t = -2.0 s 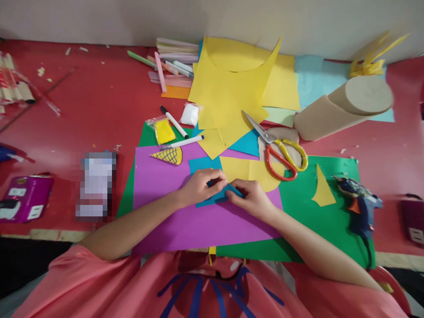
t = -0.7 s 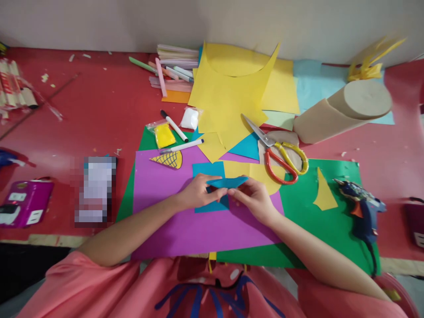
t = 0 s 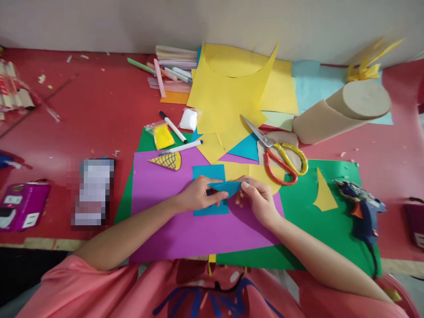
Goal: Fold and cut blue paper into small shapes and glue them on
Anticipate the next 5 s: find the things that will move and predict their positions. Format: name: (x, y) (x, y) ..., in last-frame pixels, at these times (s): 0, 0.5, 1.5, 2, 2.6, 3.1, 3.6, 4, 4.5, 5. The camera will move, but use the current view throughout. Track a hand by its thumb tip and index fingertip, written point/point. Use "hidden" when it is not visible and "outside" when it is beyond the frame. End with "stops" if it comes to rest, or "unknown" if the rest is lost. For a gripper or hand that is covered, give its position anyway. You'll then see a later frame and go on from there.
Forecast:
left hand: (229, 194)/(221, 201) (228, 191)/(220, 200) (227, 187)/(213, 195) (227, 184)/(217, 197) (228, 187)/(215, 198) (226, 185)/(220, 191) (222, 178)/(220, 191) (227, 184)/(221, 186) (226, 184)/(217, 188) (225, 185)/(221, 187)
right hand: (241, 181)/(244, 202) (230, 190)/(232, 199) (235, 183)/(234, 182) (231, 185)/(237, 193) (229, 187)/(234, 196) (231, 186)/(234, 195) (232, 183)/(234, 186) (232, 184)/(235, 186) (230, 186)/(235, 191) (231, 185)/(233, 188)

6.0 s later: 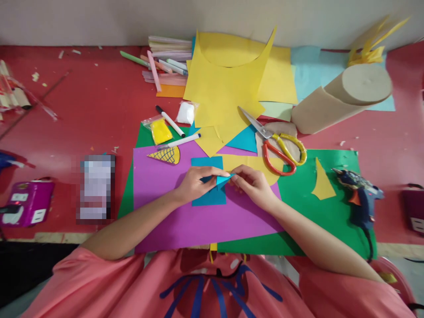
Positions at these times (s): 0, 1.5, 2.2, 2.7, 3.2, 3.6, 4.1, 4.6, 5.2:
left hand: (219, 176)/(228, 178) (224, 174)/(229, 176) (224, 179)/(222, 182) (221, 180)/(221, 185) (222, 179)/(221, 185) (221, 174)/(218, 181) (219, 172)/(216, 179) (222, 173)/(219, 180) (221, 185)/(227, 181)
right hand: (232, 177)/(231, 180) (232, 175)/(233, 184) (228, 180)/(229, 187) (231, 178)/(231, 185) (229, 181)/(228, 185) (232, 177)/(234, 182) (234, 175)/(236, 181) (232, 180)/(236, 186) (233, 181)/(236, 187)

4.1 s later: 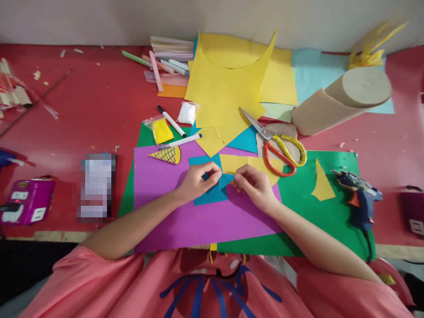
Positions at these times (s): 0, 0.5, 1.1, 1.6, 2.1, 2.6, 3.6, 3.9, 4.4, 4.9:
small folded blue paper: (227, 179) (228, 175) (229, 182) (229, 178) (210, 148) (209, 141) stops
blue paper square: (208, 179) (208, 179) (208, 179) (208, 179) (208, 179) (211, 182) (214, 176) (217, 181) (220, 191) (238, 154)
left hand: (219, 172)/(216, 180) (223, 174)/(220, 180) (222, 185)/(228, 181) (227, 188)/(229, 188) (210, 157)/(211, 155) (210, 156)/(211, 150) (227, 205)/(233, 206) (228, 224)/(235, 221) (228, 231)/(231, 233) (206, 164)/(224, 156)
right hand: (234, 175)/(236, 181) (233, 180)/(236, 186) (233, 181)/(237, 187) (233, 172)/(236, 181) (225, 186)/(222, 183) (216, 205)/(212, 188) (238, 172)/(233, 162) (238, 171)/(231, 160) (230, 180)/(231, 179) (255, 154)/(261, 159)

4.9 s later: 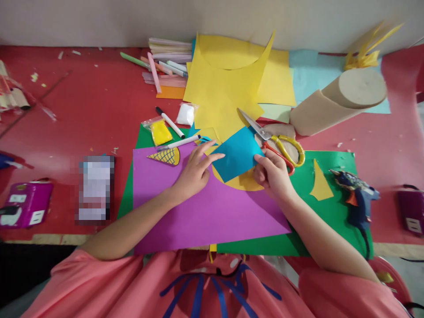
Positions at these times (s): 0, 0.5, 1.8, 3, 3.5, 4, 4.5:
blue paper square: (236, 155) (230, 163) (227, 165) (231, 172) stops
left hand: (205, 166)/(223, 157) (212, 173)/(230, 168) (229, 200)/(237, 189) (235, 210)/(238, 185) stops
right hand: (253, 155)/(259, 160) (252, 158)/(258, 167) (234, 178)/(237, 185) (239, 178)/(244, 185) stops

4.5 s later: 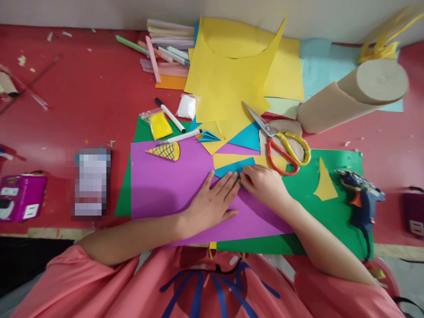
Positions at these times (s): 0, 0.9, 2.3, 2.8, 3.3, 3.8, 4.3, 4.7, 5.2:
left hand: (238, 208)/(240, 181) (236, 210)/(239, 182) (230, 203)/(234, 180) (217, 204)/(221, 180) (217, 204)/(221, 180) (222, 202)/(235, 183) (230, 207)/(249, 187) (232, 207)/(250, 186) (231, 201)/(246, 182)
right hand: (244, 173)/(246, 181) (243, 173)/(246, 181) (242, 173)/(235, 164) (243, 173)/(235, 164) (243, 174)/(235, 164) (243, 173)/(234, 165) (244, 173)/(235, 162) (244, 166)/(243, 159) (244, 174)/(244, 167)

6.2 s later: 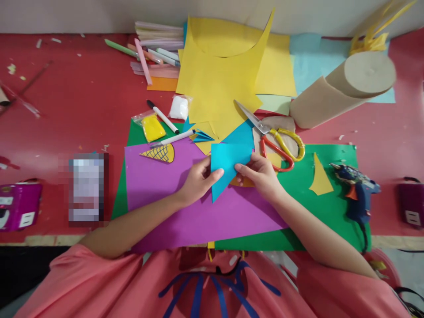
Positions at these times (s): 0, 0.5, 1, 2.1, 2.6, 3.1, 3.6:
blue paper square: (229, 162) (224, 173) (224, 175) (224, 178) (221, 180) (221, 177) (225, 160)
left hand: (224, 168)/(223, 167) (222, 167)/(222, 167) (219, 164)/(227, 164) (210, 168)/(214, 169) (206, 170)/(206, 173) (206, 167)/(207, 166) (212, 161)/(206, 158)
right hand: (234, 166)/(237, 165) (234, 167)/(235, 169) (238, 164)/(232, 161) (242, 164)/(240, 165) (244, 170)/(240, 170) (242, 165)/(240, 164) (242, 159)/(246, 156)

